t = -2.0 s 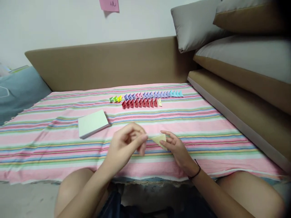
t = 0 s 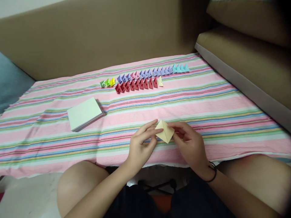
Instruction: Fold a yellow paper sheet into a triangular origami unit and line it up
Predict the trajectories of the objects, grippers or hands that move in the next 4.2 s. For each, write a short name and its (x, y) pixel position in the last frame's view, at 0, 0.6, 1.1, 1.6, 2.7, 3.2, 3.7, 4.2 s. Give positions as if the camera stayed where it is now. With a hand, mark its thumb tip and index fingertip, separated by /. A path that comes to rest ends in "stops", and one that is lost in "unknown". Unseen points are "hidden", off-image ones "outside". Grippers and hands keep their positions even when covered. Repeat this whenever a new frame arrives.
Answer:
pale yellow folded paper: (164, 131) (160, 144) (160, 143) (159, 140) (155, 157) (156, 146) (158, 143) (159, 138)
left hand: (155, 135)/(164, 131) (162, 134)/(160, 136) (161, 135)/(156, 139) (159, 135)/(160, 134) (165, 147)/(157, 151) (159, 140)/(157, 143) (159, 141)/(157, 136) (158, 138)/(156, 130)
right hand: (171, 131)/(167, 126) (162, 137)/(160, 130) (161, 140)/(158, 140) (163, 144)/(164, 149) (158, 155)/(163, 160) (158, 146)/(162, 153) (160, 139)/(158, 138) (164, 134)/(162, 132)

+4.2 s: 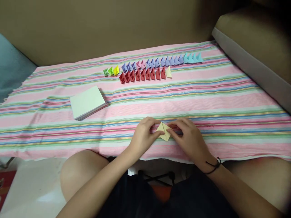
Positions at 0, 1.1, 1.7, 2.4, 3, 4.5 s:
left hand: (162, 131)/(162, 124) (160, 137)/(166, 135) (153, 136)/(162, 139) (160, 137)/(161, 139) (164, 137)/(163, 139) (160, 157)/(162, 141)
right hand: (169, 128)/(167, 126) (171, 131)/(163, 130) (171, 131)/(163, 129) (169, 134)/(164, 133) (169, 133)/(164, 133) (167, 137)/(164, 131)

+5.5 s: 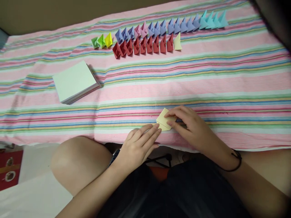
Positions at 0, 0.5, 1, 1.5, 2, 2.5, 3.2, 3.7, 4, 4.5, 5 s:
left hand: (158, 145)/(162, 131) (160, 146)/(162, 131) (161, 145)/(162, 130) (160, 141)/(161, 129) (158, 140)/(159, 127) (156, 135)/(158, 123) (154, 121)/(158, 119) (154, 120)/(157, 120) (158, 123)/(161, 119) (157, 121)/(162, 118) (159, 127)/(162, 119)

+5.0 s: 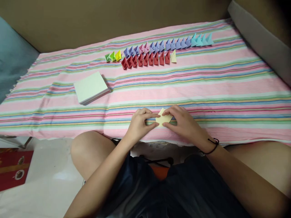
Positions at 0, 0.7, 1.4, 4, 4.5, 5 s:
left hand: (158, 124)/(160, 116) (153, 117)/(161, 116) (157, 121)/(161, 116) unknown

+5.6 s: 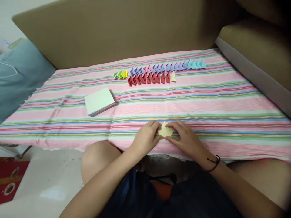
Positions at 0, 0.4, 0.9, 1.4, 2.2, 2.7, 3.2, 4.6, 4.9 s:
left hand: (162, 137)/(161, 131) (162, 136)/(164, 136) (165, 131)/(166, 134) (164, 131)/(163, 129) (156, 129)/(166, 130) (161, 129)/(166, 129) (165, 128)/(166, 128) (161, 130)/(166, 126) (158, 129)/(166, 128)

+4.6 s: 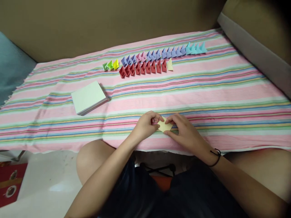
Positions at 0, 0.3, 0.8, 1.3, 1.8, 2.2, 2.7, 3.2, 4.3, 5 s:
left hand: (158, 126)/(164, 122) (155, 125)/(163, 123) (165, 132)/(168, 130) (166, 125)/(165, 120) (168, 130)/(164, 121) (164, 127)/(163, 119) (159, 126)/(159, 119) (155, 121)/(158, 128) (156, 130)/(157, 127) (154, 129)/(156, 124)
right hand: (166, 130)/(166, 125) (167, 131)/(165, 125) (174, 125)/(165, 124) (173, 118)/(169, 119) (168, 123)/(169, 115) (169, 121)/(165, 112) (168, 123)/(166, 124) (169, 124)/(165, 123) (165, 126)/(158, 126) (166, 126)/(158, 127)

